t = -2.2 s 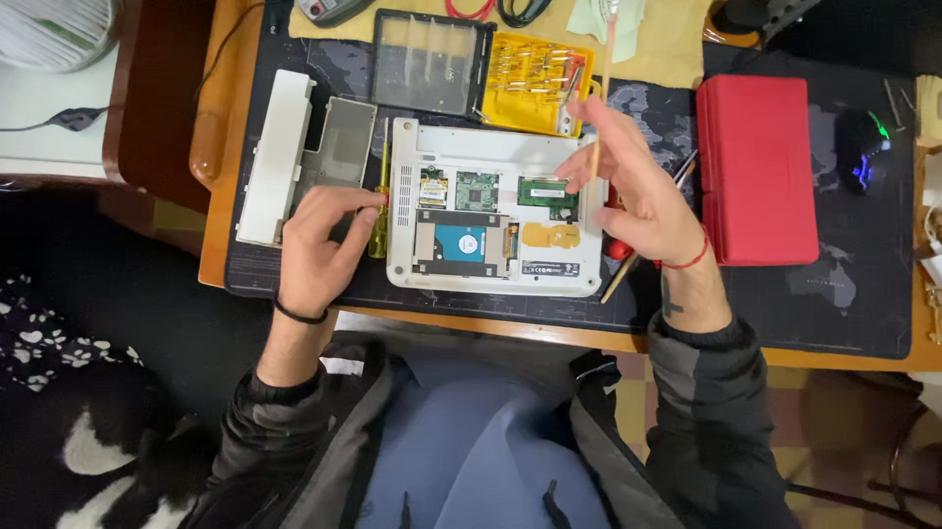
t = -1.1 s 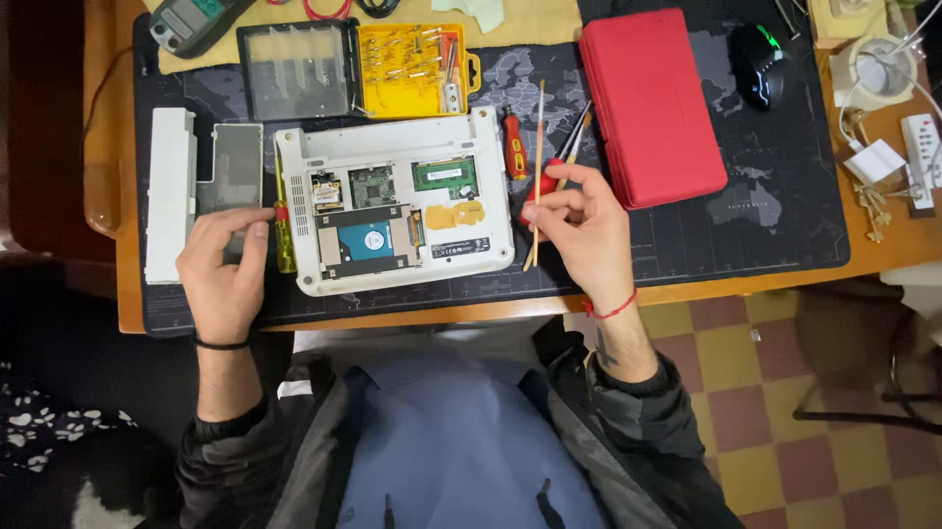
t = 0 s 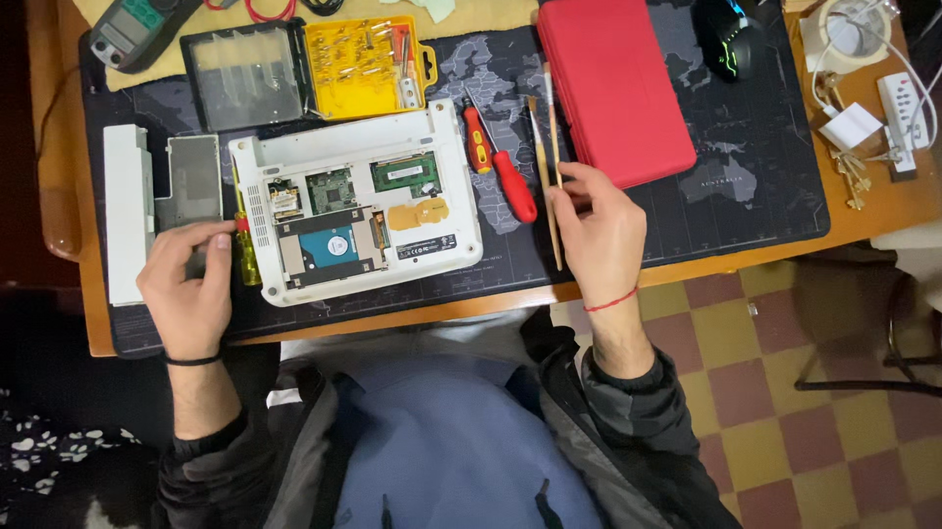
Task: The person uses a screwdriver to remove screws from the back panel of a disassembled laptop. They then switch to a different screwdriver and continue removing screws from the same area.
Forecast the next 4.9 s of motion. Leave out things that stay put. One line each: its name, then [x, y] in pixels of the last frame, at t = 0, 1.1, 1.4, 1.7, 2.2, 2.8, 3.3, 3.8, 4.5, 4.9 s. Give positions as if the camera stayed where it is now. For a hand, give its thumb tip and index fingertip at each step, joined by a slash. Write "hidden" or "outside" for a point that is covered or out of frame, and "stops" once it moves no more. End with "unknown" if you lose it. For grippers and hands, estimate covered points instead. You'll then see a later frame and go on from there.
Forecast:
thin wooden paintbrush: [555, 154] [516, 155] [497, 111] stops
wide wooden paintbrush: [545, 184] [544, 168] [553, 236] stops
small red and yellow bit screwdriver: [477, 137] [477, 137] [477, 137] [478, 135] [487, 126] [475, 103] [413, 110] [370, 129] [356, 131] [357, 130]
right hand: [556, 189]/[559, 171] [527, 175]/[538, 169] [495, 172]/[497, 158] [487, 175]/[480, 150] [484, 153]/[494, 122] [478, 126]/[478, 116] [419, 125]/[406, 99] [373, 138]/[369, 121] [381, 132]/[373, 112] [445, 147]/[433, 147]

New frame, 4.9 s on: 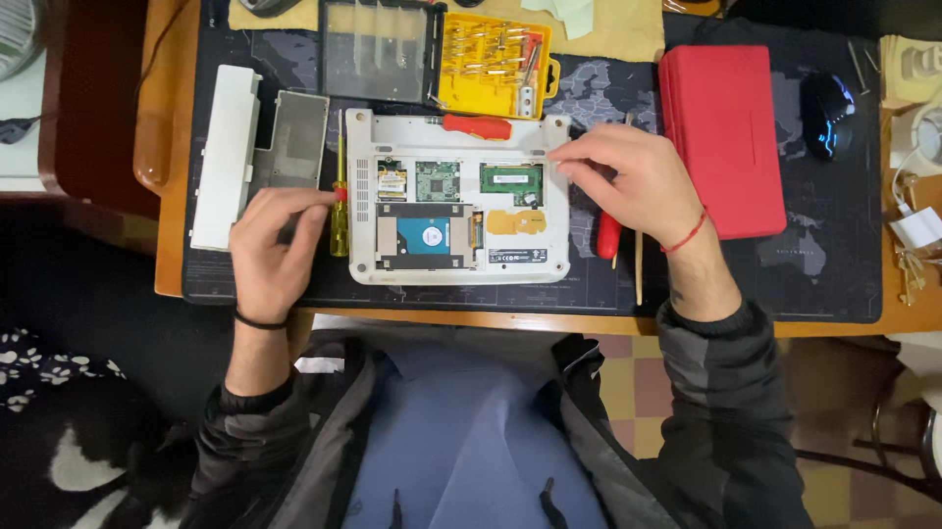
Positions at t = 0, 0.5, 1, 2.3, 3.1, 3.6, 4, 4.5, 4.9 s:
translucent yellow screwdriver: [340, 193] [340, 193] [337, 192] [319, 171] [473, 184] [602, 88] [621, 116] [573, 166] [575, 173]
left hand: [316, 201]/[334, 200] [310, 197]/[322, 193] [313, 198]/[328, 190] [322, 182]/[310, 176] [460, 185]/[472, 174] [449, 182]/[462, 181] [462, 114]/[451, 121] [446, 165]/[445, 146] [448, 188]/[446, 150]
right hand: [563, 162]/[553, 160] [567, 170]/[561, 169] [550, 133]/[543, 131] [500, 154]/[492, 155] [477, 215]/[460, 213] [628, 101]/[611, 80] [594, 101]/[555, 107] [527, 162]/[528, 144] [526, 171]/[531, 167]

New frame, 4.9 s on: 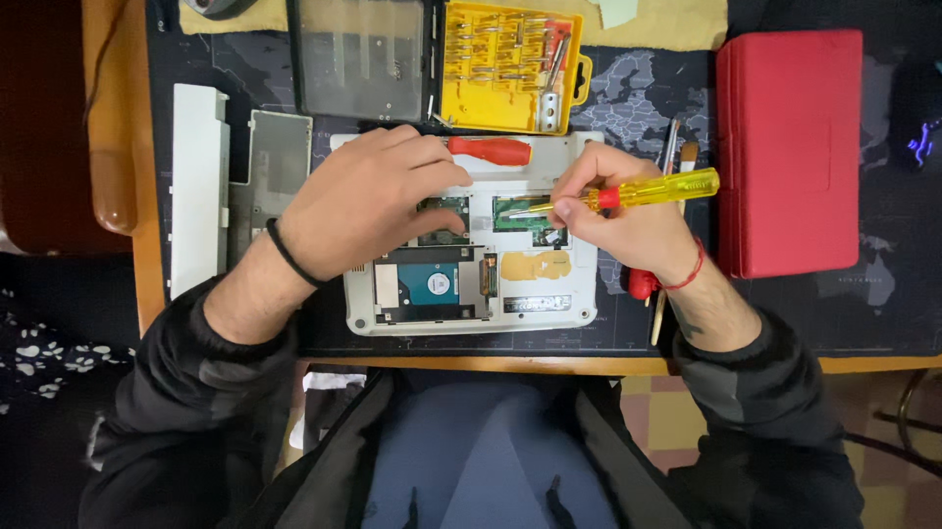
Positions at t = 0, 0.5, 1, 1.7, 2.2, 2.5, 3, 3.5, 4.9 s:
left hand: [459, 229]/[456, 187] [437, 179]/[433, 185] stops

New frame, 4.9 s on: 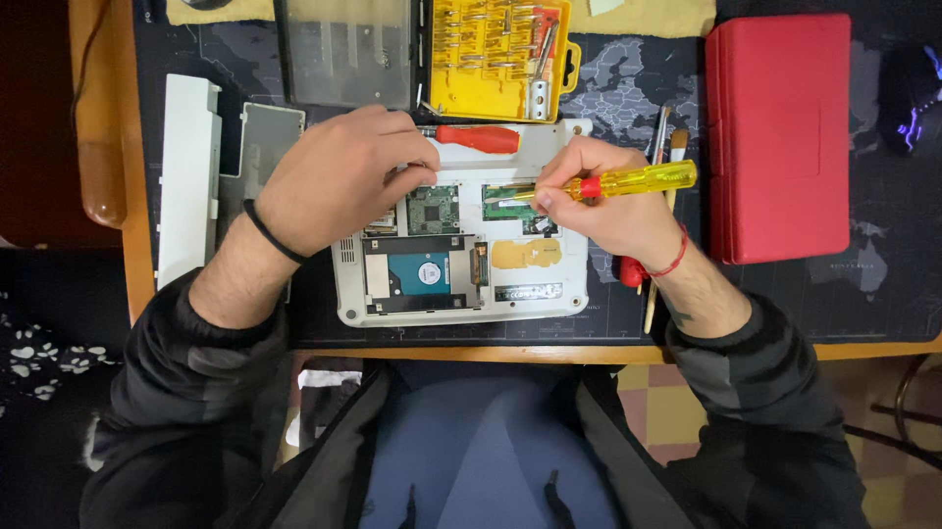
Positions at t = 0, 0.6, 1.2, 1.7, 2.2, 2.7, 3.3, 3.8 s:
translucent yellow screwdriver: [590, 187] [590, 187] [634, 120] [625, 115] [600, 117] [590, 126] [508, 192] [465, 174]
left hand: [425, 167]/[422, 174] [425, 168]/[424, 175] [427, 168]/[423, 176] [435, 173]/[425, 174] [430, 171]/[422, 174] [436, 177]/[424, 172] [521, 211]/[523, 175] [458, 194]/[455, 158]
right hand: [539, 196]/[542, 187] [540, 196]/[543, 187] [592, 152]/[584, 164] [594, 137]/[571, 155] [585, 141]/[567, 164] [579, 154]/[560, 170] [556, 207]/[542, 192] [592, 218]/[579, 143]

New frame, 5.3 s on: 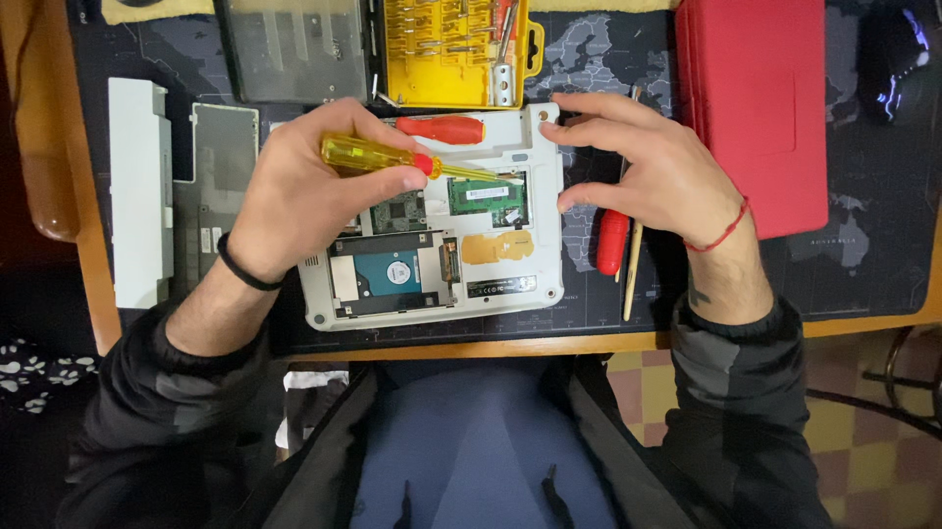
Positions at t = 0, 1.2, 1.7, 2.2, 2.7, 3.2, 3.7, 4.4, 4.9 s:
translucent yellow screwdriver: [424, 165] [430, 169] [433, 172] [415, 164] [393, 146] [388, 142] [464, 210] [604, 135] [559, 95]
left hand: [423, 175]/[409, 154] [434, 176]/[412, 158] [439, 181]/[417, 163] [422, 177]/[399, 150] [401, 164]/[372, 131] [398, 163]/[362, 121] [468, 274]/[451, 206] [406, 182]/[406, 160] [389, 173]/[397, 166]
right hand: [562, 203]/[548, 132] [564, 201]/[548, 132] [561, 202]/[547, 134] [562, 202]/[546, 131] [558, 182]/[546, 133] [549, 164]/[543, 127] [475, 215]/[477, 184] [544, 149]/[532, 137] [541, 128]/[536, 144]

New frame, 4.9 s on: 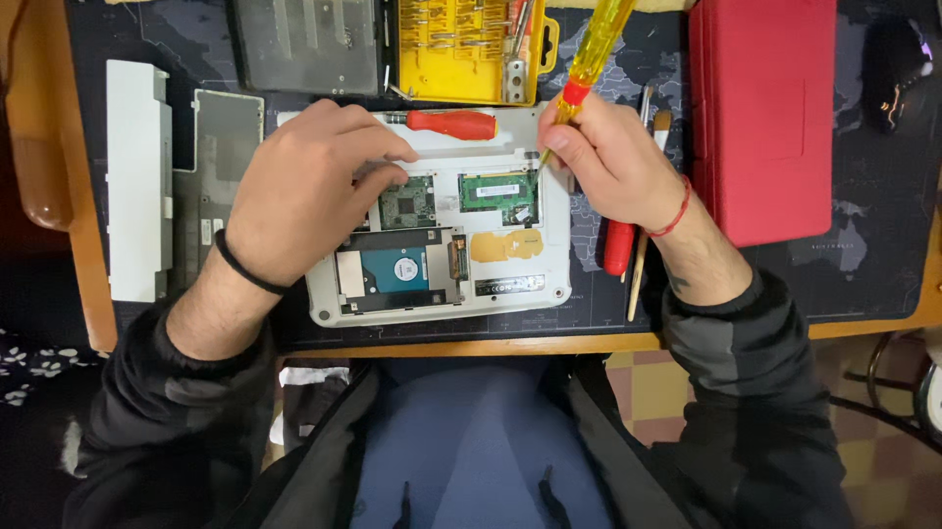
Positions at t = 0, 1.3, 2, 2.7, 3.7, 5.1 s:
translucent yellow screwdriver: [574, 93] [530, 89] [540, 108] [547, 84] [562, 80] [551, 91]
right hand: [554, 126]/[548, 142] [528, 128]/[529, 145] [533, 141]/[530, 154] [540, 125]/[535, 139] [549, 122]/[540, 140] [541, 131]/[536, 143]

